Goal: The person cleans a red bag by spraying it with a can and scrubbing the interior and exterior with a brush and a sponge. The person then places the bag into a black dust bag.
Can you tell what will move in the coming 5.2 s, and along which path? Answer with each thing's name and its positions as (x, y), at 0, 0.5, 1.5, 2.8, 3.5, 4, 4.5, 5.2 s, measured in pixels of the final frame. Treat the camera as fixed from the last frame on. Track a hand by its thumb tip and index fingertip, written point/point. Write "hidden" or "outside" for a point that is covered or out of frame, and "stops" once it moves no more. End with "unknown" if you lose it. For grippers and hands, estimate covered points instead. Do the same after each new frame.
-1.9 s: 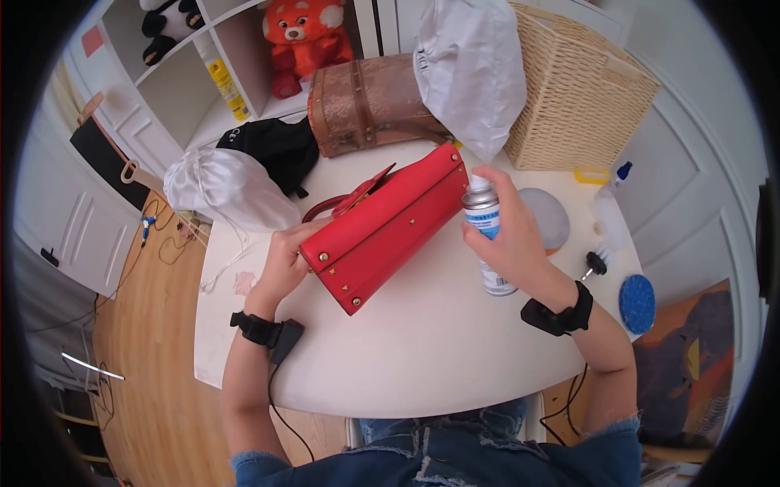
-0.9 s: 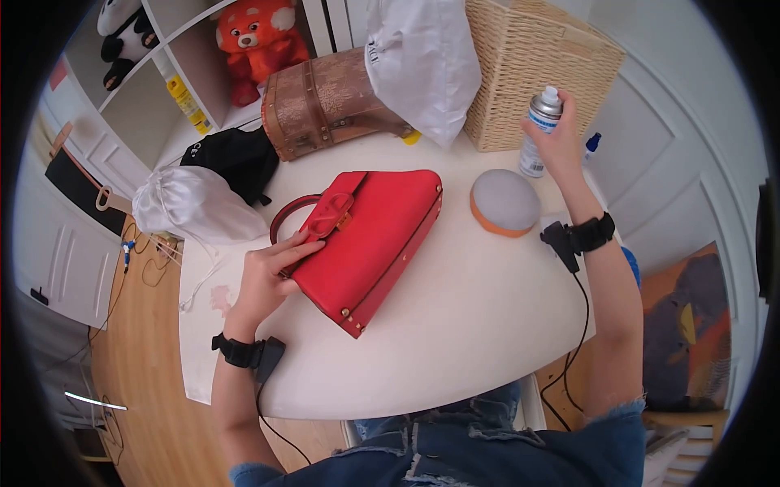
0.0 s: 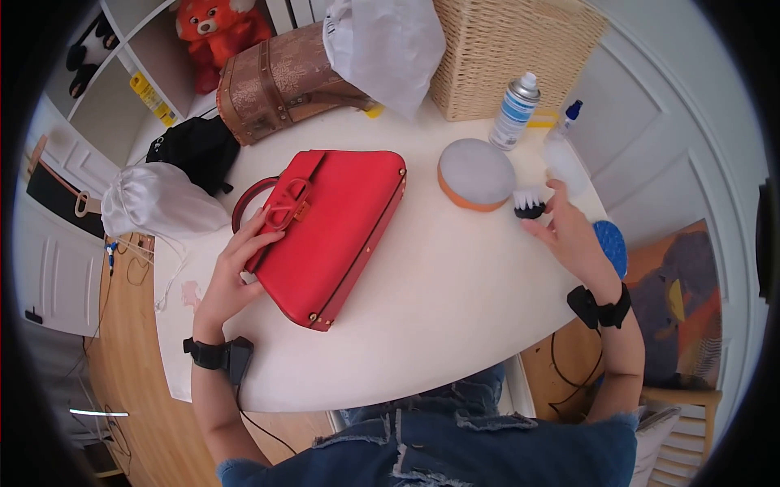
red leather handbag: (327, 231) (327, 232) (329, 228) (329, 232) (328, 232) (328, 232) (325, 231) (303, 233)
black brush with white bristles: (529, 205) (475, 214) (368, 268) (404, 221) (397, 227) (364, 289) (376, 240) (258, 288)
right hand: (533, 215)/(550, 189) (481, 243)/(477, 186) (374, 287)/(369, 248) (417, 240)/(410, 212) (413, 244)/(402, 216) (385, 302)/(373, 278) (393, 261)/(379, 230) (345, 289)/(335, 246)

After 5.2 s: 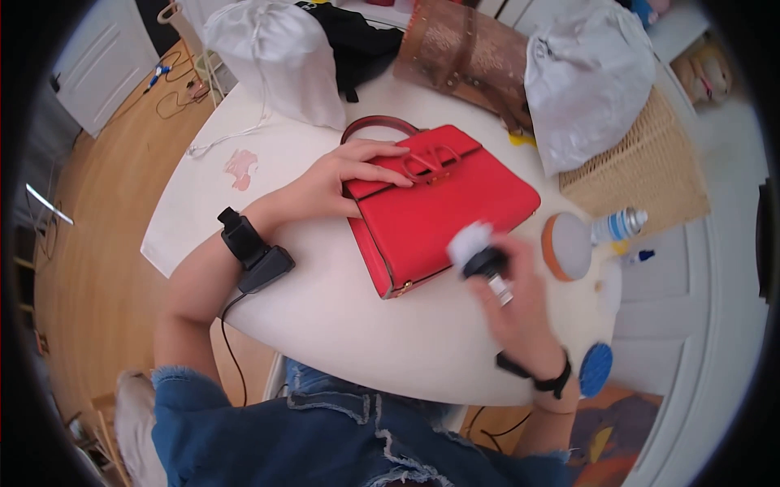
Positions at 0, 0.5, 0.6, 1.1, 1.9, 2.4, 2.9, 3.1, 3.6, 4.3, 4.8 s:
black brush with white bristles: (480, 256) (503, 247) (457, 280) (413, 306) (505, 234) (506, 233) (516, 224) (472, 260) (508, 225) (495, 236) (450, 246)
left hand: (376, 211)/(407, 182) (373, 211)/(401, 187) (372, 212)/(402, 187) (371, 196)/(402, 168) (373, 176)/(396, 152) (370, 172)/(393, 150) (370, 173)/(391, 151) (371, 175)/(393, 152) (370, 176)/(392, 153) (371, 184)/(396, 159) (358, 191)/(397, 159)
right hand: (463, 284)/(485, 244) (475, 273)/(499, 233) (440, 306)/(457, 259) (429, 312)/(409, 302) (498, 258)/(511, 218) (502, 253)/(517, 218) (505, 244)/(523, 209) (475, 279)/(487, 231) (498, 244)/(518, 208) (501, 247)/(511, 207) (430, 278)/(453, 221)

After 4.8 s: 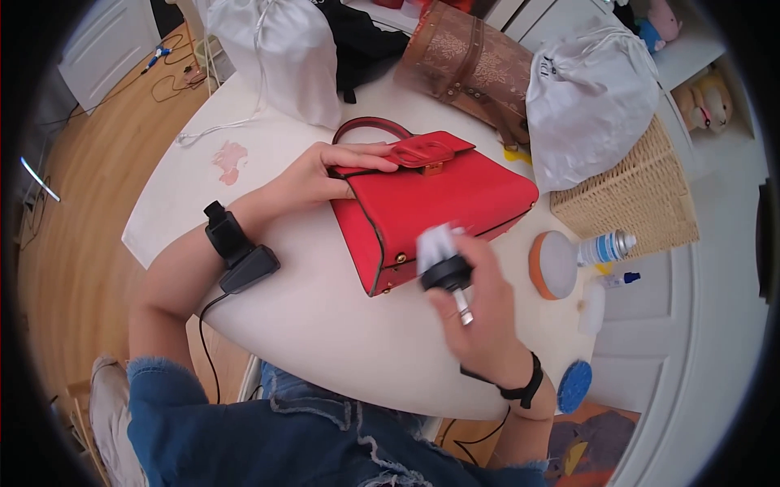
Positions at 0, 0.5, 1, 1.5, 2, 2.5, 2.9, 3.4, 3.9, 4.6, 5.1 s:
black brush with white bristles: (442, 262) (491, 231) (440, 264) (426, 278) (386, 305) (504, 251) (546, 224) (532, 225) (538, 243) stops
round orange and gray sponge: (553, 264) (553, 264) (553, 264) (553, 264) (553, 264) (553, 264) (553, 264) (553, 264) (557, 267) (558, 286) (469, 290)
left hand: (349, 197)/(393, 167) (355, 199)/(396, 172) (362, 189)/(392, 160) (363, 189)/(391, 158) (364, 182)/(388, 156) (366, 180)/(390, 155) (364, 179)/(386, 154) (362, 191)/(386, 165) (366, 205)/(392, 181) stops
right hand: (421, 295)/(449, 238) (474, 245)/(493, 213) (415, 306)/(438, 242) (411, 321)/(425, 273) (390, 334)/(391, 303) (495, 283)/(505, 242) (539, 246)/(548, 217) (526, 238)/(535, 213) (558, 266)/(575, 241) (573, 289)/(585, 267) (517, 295)/(526, 274)

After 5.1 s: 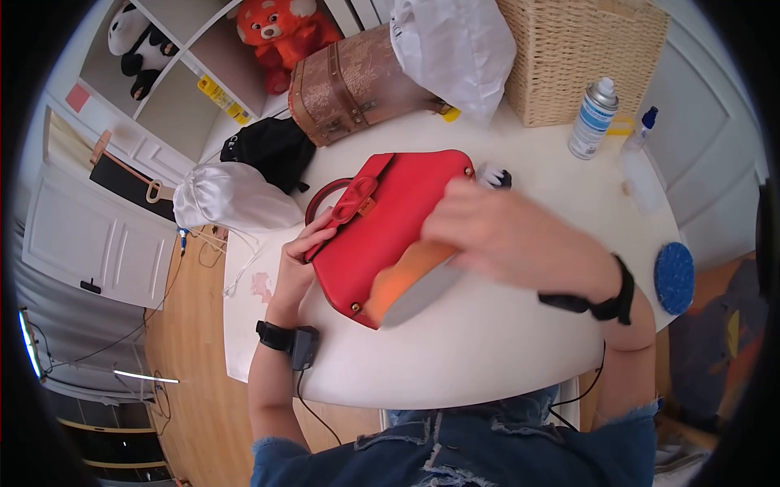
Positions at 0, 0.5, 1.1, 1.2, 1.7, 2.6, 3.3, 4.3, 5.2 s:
round orange and gray sponge: (416, 284) (387, 336) (393, 299) (398, 289) (401, 294) (386, 291) (397, 300) (489, 152) (463, 195)
right hand: (463, 260)/(448, 240) (436, 300)/(425, 289) (454, 275)/(444, 257) (456, 266)/(447, 246) (446, 271)/(441, 241) (428, 266)/(427, 239) (450, 257)/(439, 244) (541, 139)/(532, 108) (510, 170)/(492, 156)

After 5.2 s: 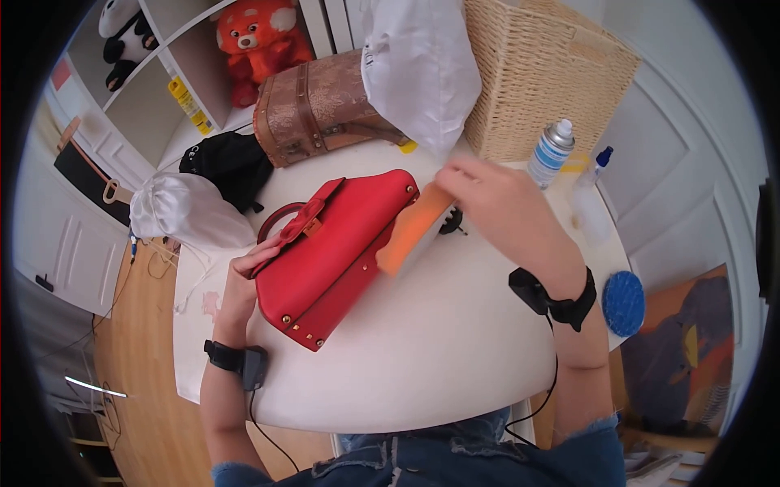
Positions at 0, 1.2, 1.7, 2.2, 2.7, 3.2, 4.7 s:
red leather handbag: (333, 253) (325, 263) (299, 282) (316, 276) (292, 302) (235, 390) (269, 369)
round orange and gray sponge: (414, 228) (513, 228) (536, 248) stops
black dust bag: (230, 167) (230, 167) (230, 167) (230, 167) (230, 167) (230, 167) (200, 157)
left hand: (281, 277)/(277, 247) (287, 295)/(287, 265) (258, 305)/(266, 265) (262, 248)/(264, 249) (209, 256)/(224, 238) (175, 403)/(208, 395) (244, 132)/(240, 126)
right hand: (462, 206)/(446, 192) (549, 238)/(551, 223) (385, 296)/(364, 259) (341, 317)/(329, 285) (377, 357)/(357, 312) (331, 371)/(264, 277) (354, 394)/(313, 349)

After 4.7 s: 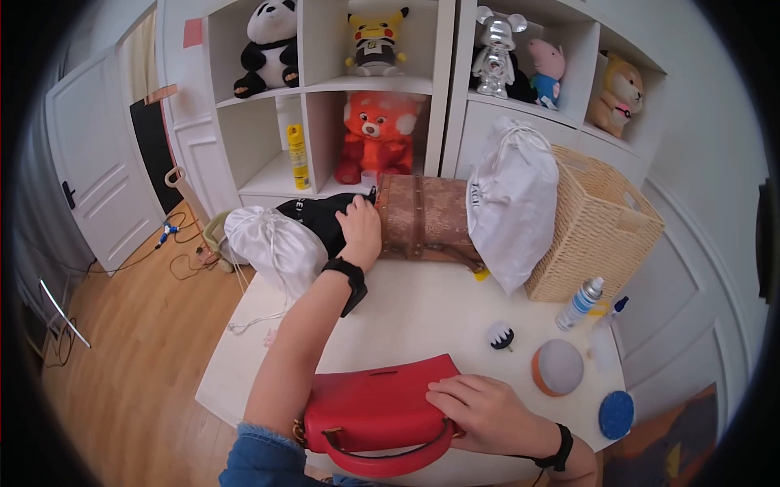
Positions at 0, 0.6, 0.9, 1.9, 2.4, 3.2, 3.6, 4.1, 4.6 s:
red leather handbag: (380, 409) (411, 421) (442, 435) (509, 421) (513, 385) (524, 389) (497, 399) (427, 413) (478, 432)
black dust bag: (322, 219) (415, 176) (458, 335) (384, 431) (446, 345) (419, 374) (391, 411) (368, 410) (404, 465)
left hand: (365, 217)/(362, 210) (400, 108)/(394, 73) (430, 283)/(453, 269) (494, 380)/(480, 358) (388, 425)/(392, 411) (439, 479)/(430, 475) outside (400, 338)/(381, 325) (374, 472)/(389, 477)
right hand: (441, 437)/(434, 398) (474, 449)/(467, 425) (497, 470)/(493, 441) (532, 444)/(545, 414) (552, 398)/(554, 372) (516, 410)/(517, 390) (485, 425)/(484, 403) (423, 460)/(449, 428) (457, 433)/(482, 413)

